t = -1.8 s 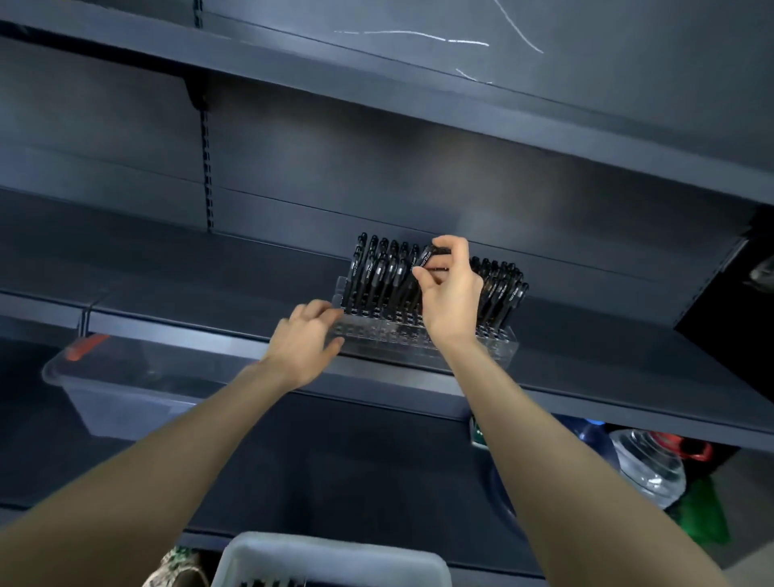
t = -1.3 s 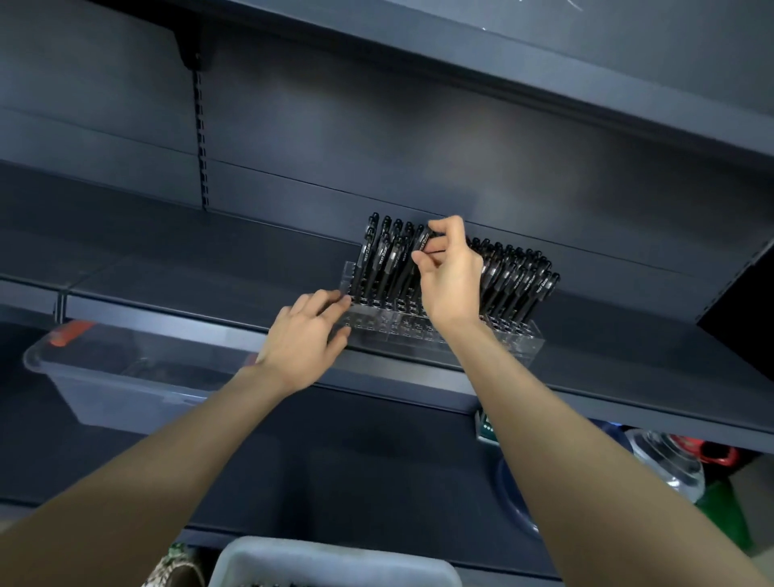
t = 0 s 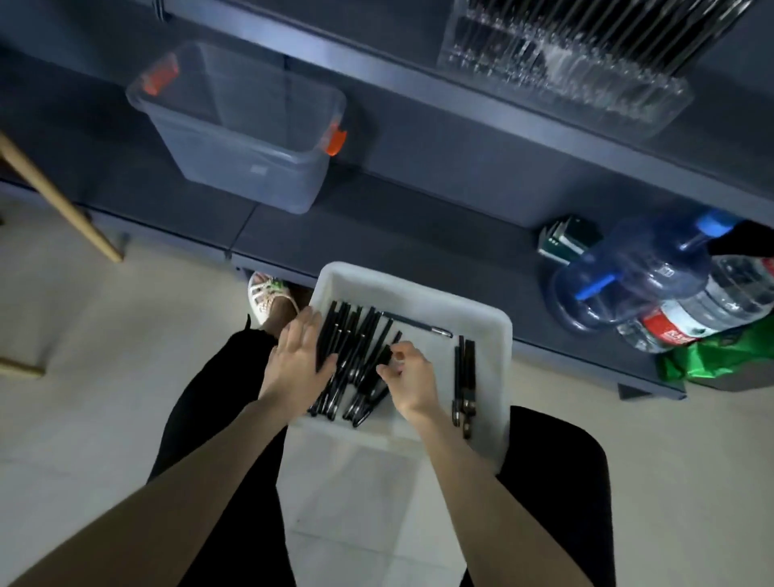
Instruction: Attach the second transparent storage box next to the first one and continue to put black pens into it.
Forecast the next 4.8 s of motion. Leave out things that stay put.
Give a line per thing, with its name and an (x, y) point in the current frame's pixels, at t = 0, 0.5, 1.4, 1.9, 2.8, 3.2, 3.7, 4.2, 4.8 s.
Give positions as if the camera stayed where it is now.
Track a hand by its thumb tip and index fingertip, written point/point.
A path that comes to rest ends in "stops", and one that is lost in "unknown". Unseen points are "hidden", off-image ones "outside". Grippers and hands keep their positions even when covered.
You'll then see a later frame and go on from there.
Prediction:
black pen: (374, 402) (363, 396) (459, 233) (527, 154) outside outside outside outside outside
left hand: (332, 359)/(317, 317) (335, 357)/(317, 327) (415, 202)/(418, 192) (528, 69)/(550, 44) (470, 38)/(469, 5) (465, 44)/(465, 12) (467, 41)/(468, 6) (467, 41)/(468, 6) (468, 49)/outside
right hand: (378, 363)/(389, 348) (366, 374)/(386, 370) (471, 260)/(485, 252) (499, 147)/(513, 121) outside outside outside outside (558, 10)/outside

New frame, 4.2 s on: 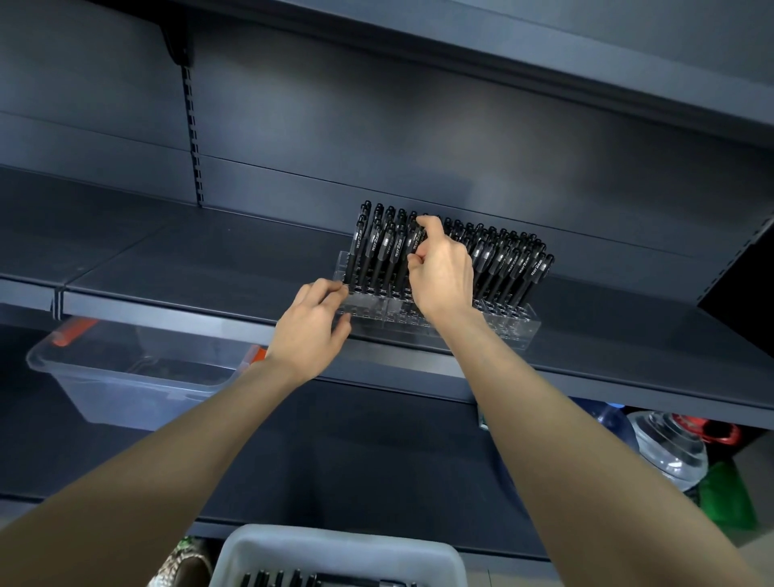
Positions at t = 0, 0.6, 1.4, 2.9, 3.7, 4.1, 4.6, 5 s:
black pen: hidden hidden outside (415, 390) (431, 259) (425, 268) hidden hidden
left hand: (345, 311)/(343, 284) (344, 322)/(342, 281) outside (376, 448)/(376, 422) (349, 320)/(347, 287) (349, 321)/(346, 290) (342, 388)/(338, 348) outside
right hand: (419, 253)/(420, 215) (409, 289)/(426, 233) outside (430, 380)/(459, 356) (441, 248)/(444, 220) (436, 263)/(433, 232) (418, 380)/(429, 349) outside

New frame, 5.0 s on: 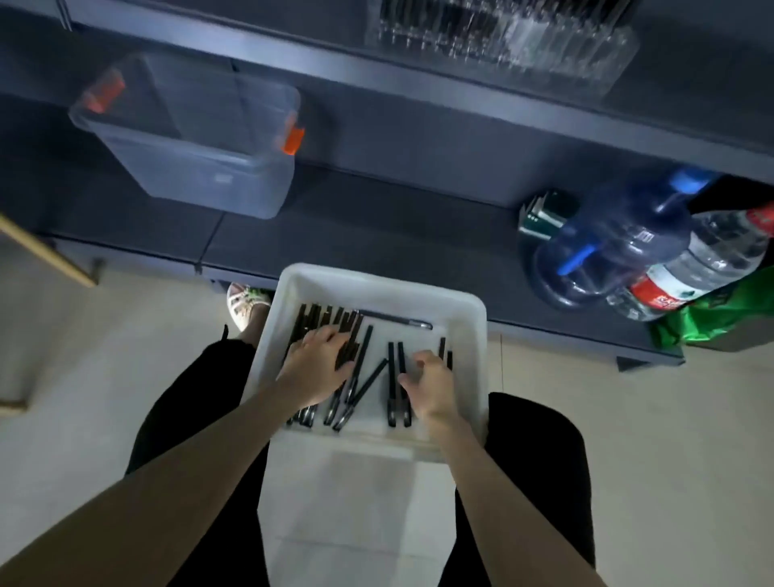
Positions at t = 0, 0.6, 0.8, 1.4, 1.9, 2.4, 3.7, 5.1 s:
black pen: (403, 382) (396, 361) (398, 319) (489, 67) outside outside hidden hidden
black pen: (392, 384) (392, 384) (392, 384) (392, 384) (392, 384) (392, 384) (392, 384) outside
left hand: (353, 355)/(347, 324) (353, 367)/(351, 331) (366, 315)/(372, 288) (442, 129)/(433, 108) (419, 10)/outside (401, 1)/outside (350, 359)/(347, 323) (451, 60)/(443, 7)
right hand: (401, 372)/(411, 359) (403, 369)/(405, 370) (412, 326)/(409, 316) (512, 28)/outside outside outside (391, 375)/(401, 364) outside

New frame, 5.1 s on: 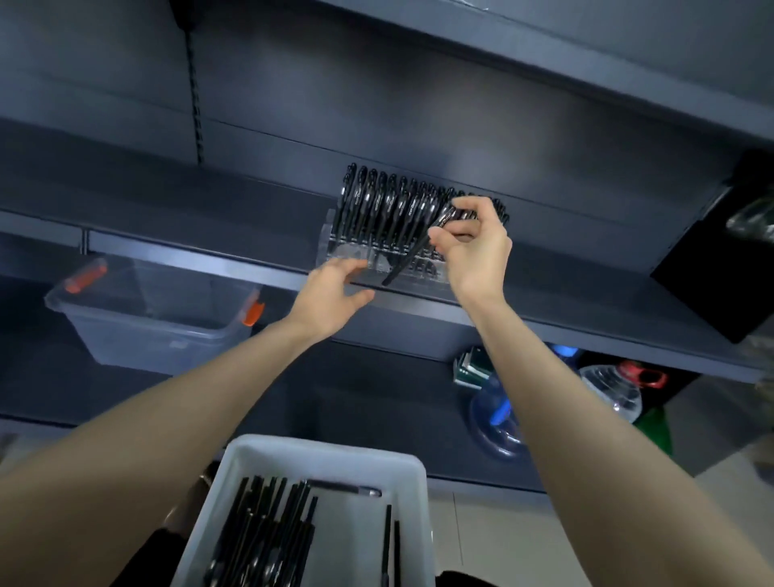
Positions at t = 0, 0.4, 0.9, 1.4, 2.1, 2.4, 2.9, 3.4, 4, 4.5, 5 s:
black pen: (420, 246) (434, 209) (423, 217) (424, 215) (421, 222) hidden hidden hidden hidden hidden hidden
black pen: hidden hidden hidden hidden hidden hidden hidden outside (336, 489) (429, 297) (454, 229)
left hand: (373, 290)/(366, 258) (353, 253)/(321, 216) (343, 250)/(325, 222) (342, 251)/(325, 223) (340, 251)/(324, 222) (334, 267)/(313, 234) (277, 531)/(271, 494) (265, 558)/(261, 534) (301, 500)/(302, 463) (378, 327)/(370, 335) (399, 271)/(385, 247)
right hand: (432, 229)/(449, 206) (444, 195)/(453, 177) (437, 210)/(434, 186) (441, 213)/(434, 187) (428, 223)/(428, 193) (418, 244)/(432, 218) (324, 531)/(335, 515) (292, 578)/(292, 581) (355, 502)/(346, 490) (448, 277)/(468, 277) (465, 211)/(484, 179)

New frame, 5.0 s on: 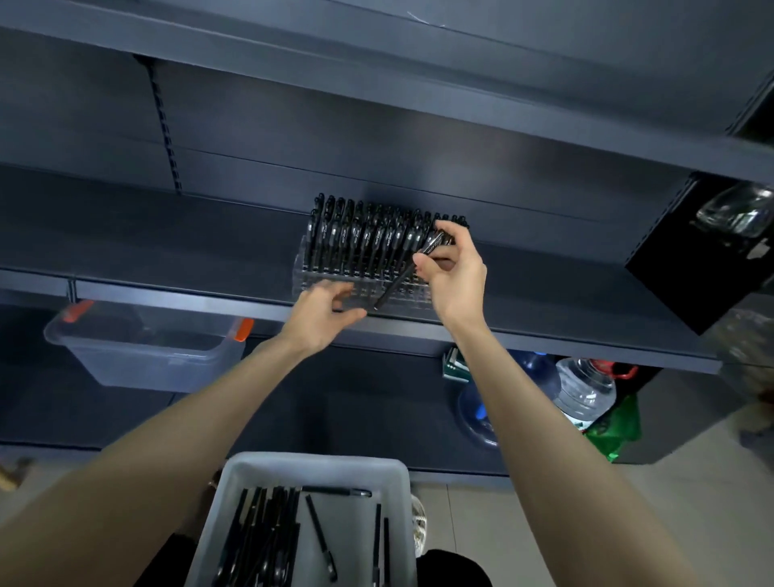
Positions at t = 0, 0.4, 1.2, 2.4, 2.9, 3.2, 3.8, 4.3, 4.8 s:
black pen: (409, 270) (412, 239) (402, 250) hidden hidden hidden hidden hidden hidden
black pen: (387, 554) (387, 554) (387, 554) outside (330, 496) (376, 396) (416, 250) stops
left hand: (363, 309)/(352, 282) (330, 279)/(299, 247) (321, 278)/(296, 248) (285, 565)/(271, 536) (315, 482)/(316, 458) (331, 414)/(337, 412) (329, 290)/(313, 268) (316, 277)/(297, 254) (316, 284)/(293, 255)
right hand: (418, 253)/(435, 222) (416, 230)/(429, 208) (408, 257)/(409, 222) (347, 567)/(357, 560) (341, 507)/(336, 496) (379, 408)/(381, 387) (413, 245)/(431, 221) (419, 241)/(422, 217) (413, 256)/(418, 225)

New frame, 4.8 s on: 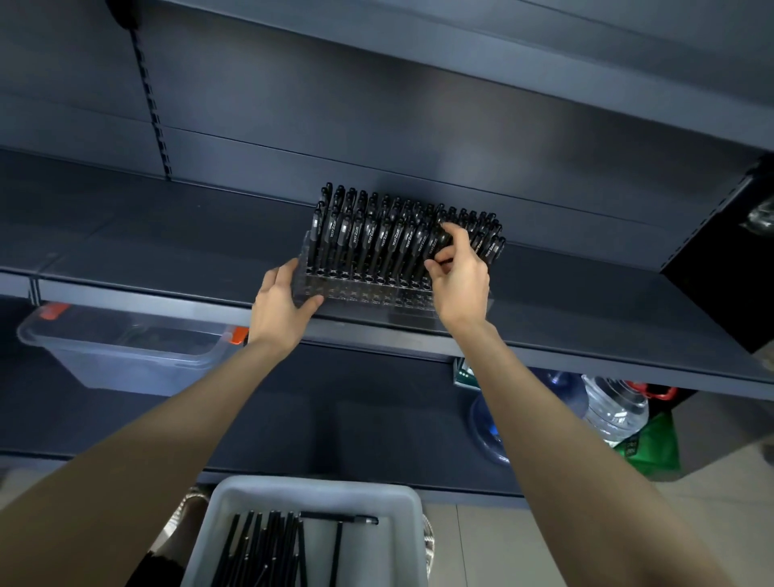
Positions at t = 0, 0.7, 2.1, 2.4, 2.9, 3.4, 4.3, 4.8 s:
black pen: (336, 557) (336, 557) (409, 328) (457, 250) (443, 252) (443, 258) hidden hidden
left hand: (319, 292)/(293, 256) (268, 579)/(256, 541) (364, 370)/(358, 338) (332, 297)/(287, 253) (325, 287)/(297, 256) (303, 322)/(275, 284) outside/(189, 577) outside/(191, 571)
right hand: (435, 262)/(443, 224) (329, 585)/(342, 562) (426, 318)/(449, 289) (466, 236)/(483, 213) (448, 244)/(453, 222) (433, 283)/(451, 245) outside/(305, 573) (314, 583)/(305, 577)

